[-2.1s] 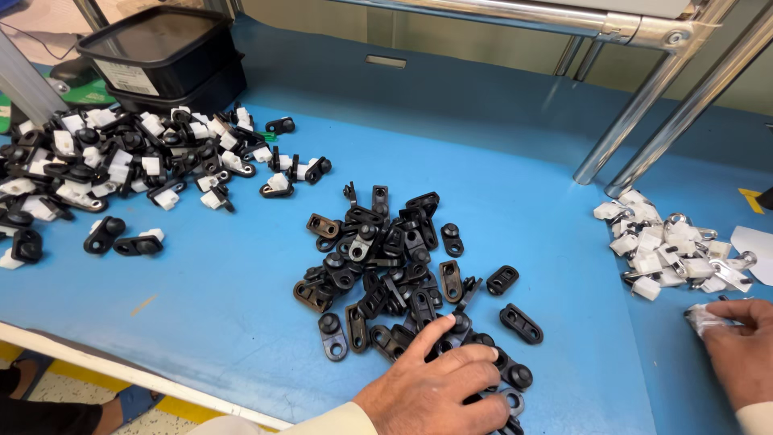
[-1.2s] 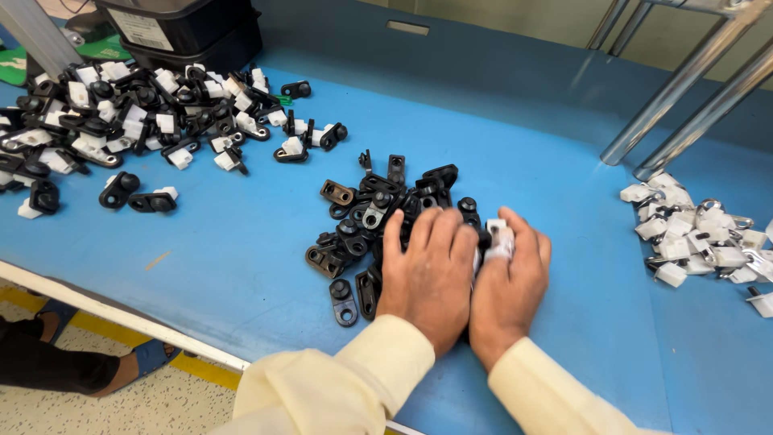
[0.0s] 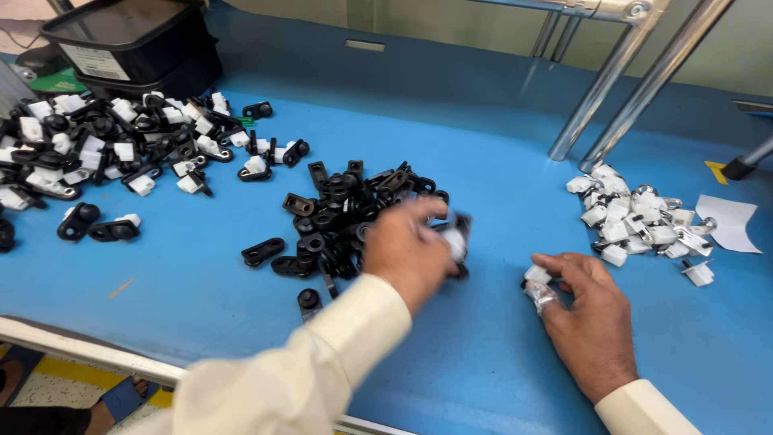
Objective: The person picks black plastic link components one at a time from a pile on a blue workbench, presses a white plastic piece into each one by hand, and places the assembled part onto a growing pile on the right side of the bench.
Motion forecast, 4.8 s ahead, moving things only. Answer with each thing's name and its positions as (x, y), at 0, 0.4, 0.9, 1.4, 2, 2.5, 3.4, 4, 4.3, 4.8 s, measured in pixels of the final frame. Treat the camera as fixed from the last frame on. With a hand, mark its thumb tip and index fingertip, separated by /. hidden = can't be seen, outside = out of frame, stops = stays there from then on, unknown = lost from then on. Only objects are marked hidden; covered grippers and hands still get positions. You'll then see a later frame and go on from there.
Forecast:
white plastic piece with metal tab: (536, 277) (551, 290) (546, 296) (558, 325) (541, 322) (535, 321) stops
black plastic link: (461, 238) (504, 293) (506, 319) (541, 338) (531, 337) (530, 334) (529, 329) (543, 345) (530, 320) (522, 322)
left hand: (448, 242)/(449, 207) (506, 303)/(497, 280) (491, 311)/(486, 293) (521, 318)/(514, 319) (517, 325)/(508, 329) (524, 330)/(511, 314) (520, 339)/(506, 324) (524, 340)/(515, 324) (538, 344)/(519, 331) (524, 349)/(517, 340)
right hand: (538, 290)/(538, 255) (559, 306)/(560, 268) (546, 310)/(558, 284) (563, 337)/(561, 314) (564, 352)/(556, 310) (542, 333)/(544, 312) (547, 324)/(535, 307) (545, 319)/(540, 310) stops

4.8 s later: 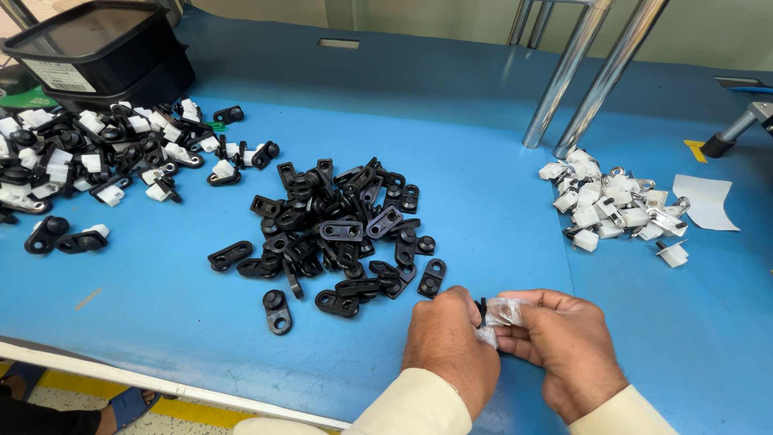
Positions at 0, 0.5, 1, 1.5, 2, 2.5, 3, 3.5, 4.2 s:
white plastic piece with metal tab: (494, 311) (465, 294) (474, 306) (464, 288) (484, 291) (486, 286) (496, 308) (508, 300) (506, 288)
black plastic link: (482, 312) (457, 296) (468, 300) (456, 286) (476, 287) (479, 285) (492, 302) (505, 293) (501, 281)
left hand: (480, 339)/(474, 331) (456, 327)/(457, 310) (472, 326)/(464, 317) (463, 311)/(459, 302) (481, 311)/(476, 306) (487, 311)/(483, 301) (502, 321)/(497, 291) (505, 310)/(510, 287) (503, 294)/(499, 272)
right hand: (512, 305)/(500, 302) (509, 290)/(498, 315) (494, 311)/(484, 318) (510, 322)/(498, 311) (512, 315)/(494, 308) (518, 323)/(499, 308) (537, 315)/(521, 316) (543, 300)/(525, 308) (537, 289)/(519, 299)

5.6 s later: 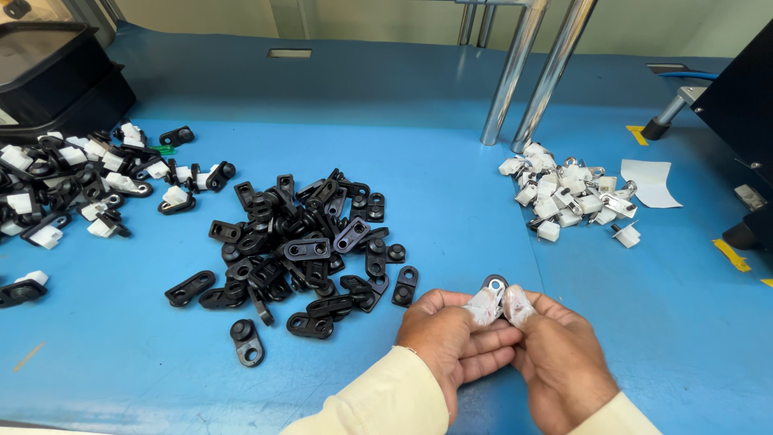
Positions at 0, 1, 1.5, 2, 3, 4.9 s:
white plastic piece with metal tab: (494, 290) (485, 295) (343, 251) outside hidden hidden
black plastic link: (494, 283) (479, 298) (360, 255) outside hidden hidden
left hand: (473, 312)/(477, 303) (482, 333)/(463, 287) (331, 292)/(339, 256) outside (66, 98)/(60, 83) outside
right hand: (515, 303)/(499, 304) (520, 291)/(500, 289) (442, 262)/(429, 269) (403, 304)/(402, 297) (406, 306)/(406, 294) unknown

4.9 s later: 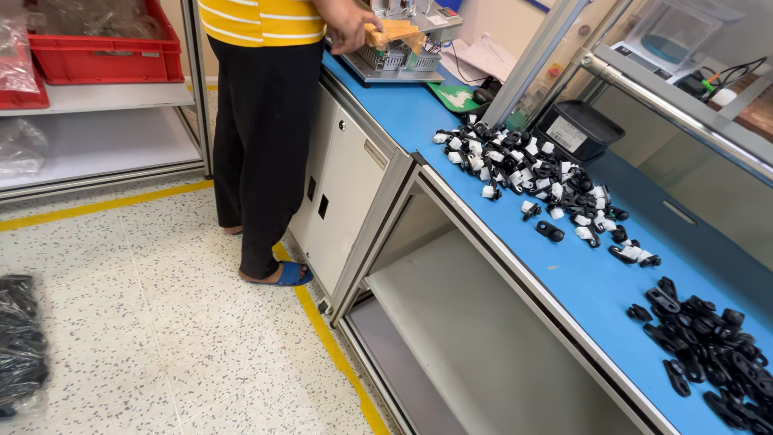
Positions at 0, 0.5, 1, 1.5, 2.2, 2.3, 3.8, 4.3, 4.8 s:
left hand: outside/(105, 412) (397, 420)/(411, 404) outside outside outside outside outside outside outside

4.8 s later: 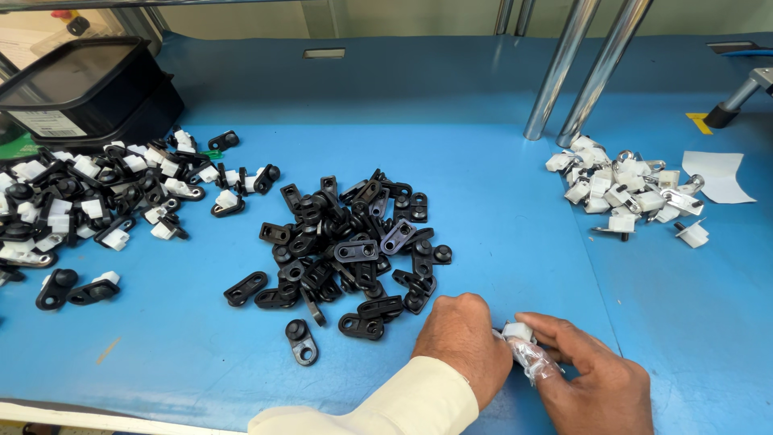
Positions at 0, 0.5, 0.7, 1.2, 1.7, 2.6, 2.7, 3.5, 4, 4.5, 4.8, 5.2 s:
white plastic piece with metal tab: (516, 332) (513, 331) (519, 324) (523, 318) (517, 317) (511, 316) (512, 316) (502, 320) (502, 320) (504, 322) (501, 317) (495, 323)
black plastic link: (508, 338) (505, 324) (509, 332) (515, 335) (509, 329) (499, 318) (497, 317) (487, 321) (493, 333) (498, 339) (496, 332) (483, 319)
left hand: (495, 343)/(479, 344) (494, 344)/(486, 334) (496, 337)/(500, 314) (501, 341)/(493, 316) (512, 341)/(492, 339) (510, 347)/(489, 320) (508, 346)/(482, 316) (501, 351)/(485, 311) (491, 346)/(480, 318) (480, 336)/(482, 321) stops
right hand: (529, 359)/(527, 316) (520, 352)/(521, 313) (532, 343)/(529, 305) (549, 326)/(524, 302) (525, 331)/(525, 304) (535, 320)/(522, 306) (534, 320)/(519, 304) (508, 340)/(516, 294) (530, 345)/(512, 306) (529, 328)/(509, 309) (521, 338)/(514, 301) (512, 347)/(502, 310)

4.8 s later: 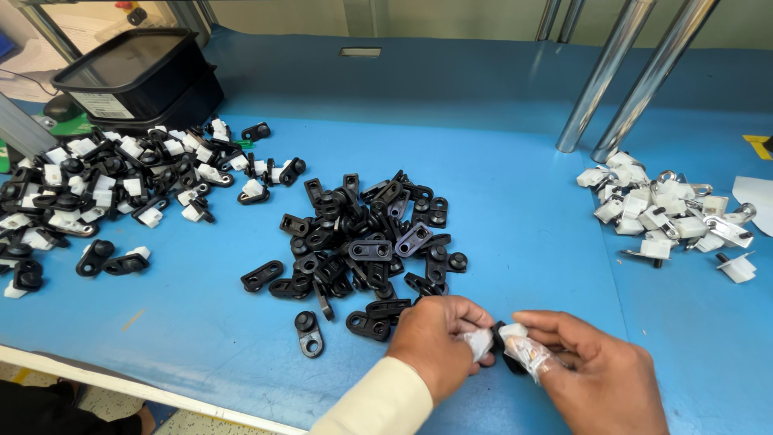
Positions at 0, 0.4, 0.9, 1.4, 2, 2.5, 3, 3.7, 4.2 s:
black plastic link: (506, 347) (494, 332) (500, 354) (501, 351) (506, 360) (507, 349) (507, 340) stops
left hand: (483, 345)/(491, 330) (486, 344)/(488, 330) (467, 343)/(478, 322) (481, 341)/(474, 335) (492, 349)/(476, 345) (486, 338)/(483, 320) (491, 341)/(492, 318) (505, 343)/(485, 340) (491, 346)/(485, 329)
right hand: (531, 357)/(527, 318) (520, 365)/(515, 326) (526, 353)/(519, 316) (527, 352)/(523, 317) (525, 351)/(515, 314) (512, 340)/(513, 314) (540, 334)/(519, 309) (515, 331)/(517, 306) (524, 319)/(510, 306)

